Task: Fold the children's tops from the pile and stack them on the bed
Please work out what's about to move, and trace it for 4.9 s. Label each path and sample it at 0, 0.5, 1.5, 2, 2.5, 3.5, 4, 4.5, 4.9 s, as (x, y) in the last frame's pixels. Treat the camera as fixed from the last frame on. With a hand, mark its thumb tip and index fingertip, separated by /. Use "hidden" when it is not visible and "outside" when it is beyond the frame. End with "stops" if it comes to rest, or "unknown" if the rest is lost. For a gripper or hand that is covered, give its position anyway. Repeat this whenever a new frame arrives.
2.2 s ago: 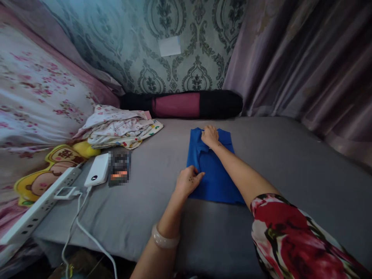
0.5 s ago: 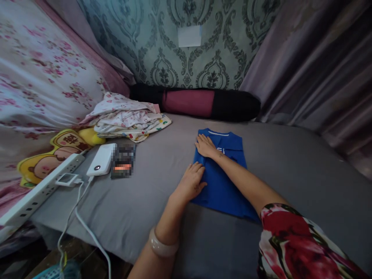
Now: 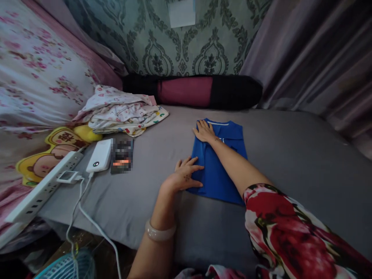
left hand: (202, 187)/(204, 168) (184, 165)/(188, 164) (193, 158)/(195, 155) (204, 162)/(206, 154) (214, 166)/(204, 153) (211, 162)/(212, 157) stops
right hand: (194, 129)/(197, 122) (192, 149)/(193, 139) (207, 151)/(200, 150) (207, 132)/(206, 126) (192, 130)/(196, 125) (219, 126)/(218, 128) (217, 130)/(216, 131) (214, 128)/(213, 125) (205, 131)/(201, 128)

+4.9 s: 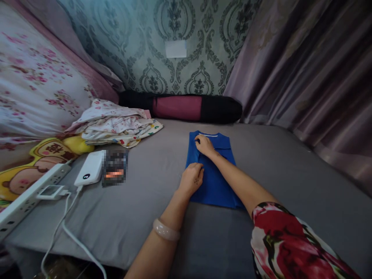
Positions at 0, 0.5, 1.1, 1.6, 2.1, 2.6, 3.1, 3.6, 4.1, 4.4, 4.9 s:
left hand: (202, 170)/(205, 168) (202, 170)/(205, 169) (200, 166)/(203, 167) (200, 167)/(204, 167) (200, 167)/(203, 167) (199, 165)/(203, 166) (199, 165)/(202, 165) (196, 164)/(199, 163) (196, 165)/(199, 165) (198, 167)/(201, 167) (198, 168)/(202, 168)
right hand: (197, 141)/(194, 139) (193, 146)/(191, 144) (187, 140)/(190, 135) (189, 137)/(192, 134) (189, 136)/(195, 132) (205, 131)/(213, 130) (212, 136)/(218, 134) (191, 141)/(195, 135) (188, 143)/(193, 138) (192, 142)/(197, 137) (189, 144)/(194, 138)

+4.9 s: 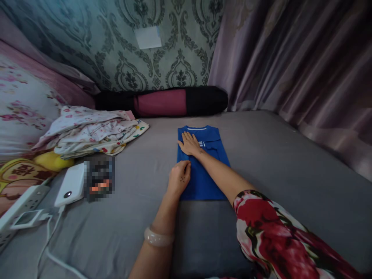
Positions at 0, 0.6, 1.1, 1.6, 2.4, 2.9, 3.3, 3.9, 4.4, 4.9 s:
blue children's top: (202, 162) (205, 162) (204, 162) (202, 161) (204, 161) (205, 163) (205, 163) (205, 162) (204, 155) (203, 154)
left hand: (189, 164)/(193, 164) (191, 167)/(194, 165) (190, 165)/(194, 164) (177, 160)/(181, 155) (186, 168)/(187, 163) (189, 186)/(189, 187) (185, 200)/(189, 194) (181, 191)/(188, 186) (182, 170)/(181, 171) (178, 169)/(175, 164)

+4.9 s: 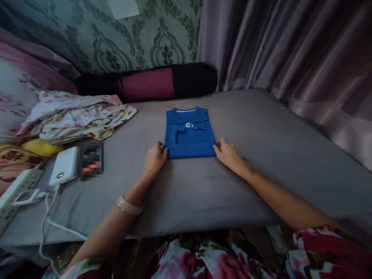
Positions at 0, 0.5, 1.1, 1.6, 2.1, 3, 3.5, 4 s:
left hand: (166, 149)/(164, 145) (187, 156)/(186, 144) (189, 155)/(187, 144) (183, 151)/(179, 141) (178, 151)/(173, 141) (184, 159)/(184, 150) (184, 157)/(186, 154) (180, 155)/(186, 150)
right hand: (215, 146)/(216, 144) (193, 156)/(191, 143) (188, 159)/(186, 146) (196, 152)/(195, 141) unknown

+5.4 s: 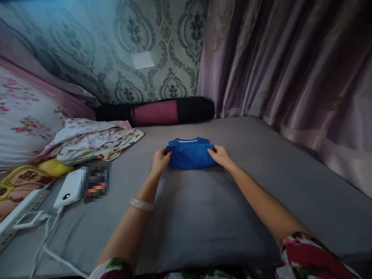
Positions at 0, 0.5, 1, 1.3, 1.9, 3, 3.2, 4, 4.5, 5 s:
left hand: (171, 152)/(171, 153) (172, 142)/(173, 142) (173, 142)/(171, 144) (172, 142)/(171, 144) (173, 147)/(169, 147) (186, 144)/(185, 139) (187, 145)/(186, 141) (183, 143)/(176, 139) (181, 146)/(177, 140) (189, 146)/(182, 143)
right hand: (209, 149)/(208, 153) (206, 140)/(207, 142) (206, 139)/(208, 141) (207, 139)/(208, 141) (207, 143)/(210, 144) (189, 146)/(187, 140) (188, 147)/(187, 141) (195, 143)/(200, 137) (201, 145)/(203, 139) (198, 144)/(203, 140)

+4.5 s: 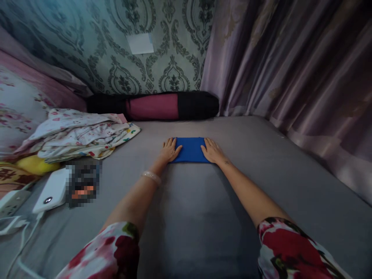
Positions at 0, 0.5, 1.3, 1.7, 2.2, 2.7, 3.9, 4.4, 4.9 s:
left hand: (180, 146)/(176, 139) (189, 147)/(181, 142) (181, 153)/(174, 148) (180, 153)/(175, 148) (178, 153)/(175, 148) (172, 151)/(174, 148) (160, 148)/(163, 146) (157, 148)/(160, 146) (155, 148)/(157, 146)
right hand: (202, 146)/(205, 139) (199, 144)/(204, 140) (196, 145)/(201, 138) (194, 144)/(199, 138) (190, 145)/(195, 139) (181, 145)/(186, 139) (169, 143)/(173, 136) (166, 144)/(170, 138) (162, 152)/(165, 144)

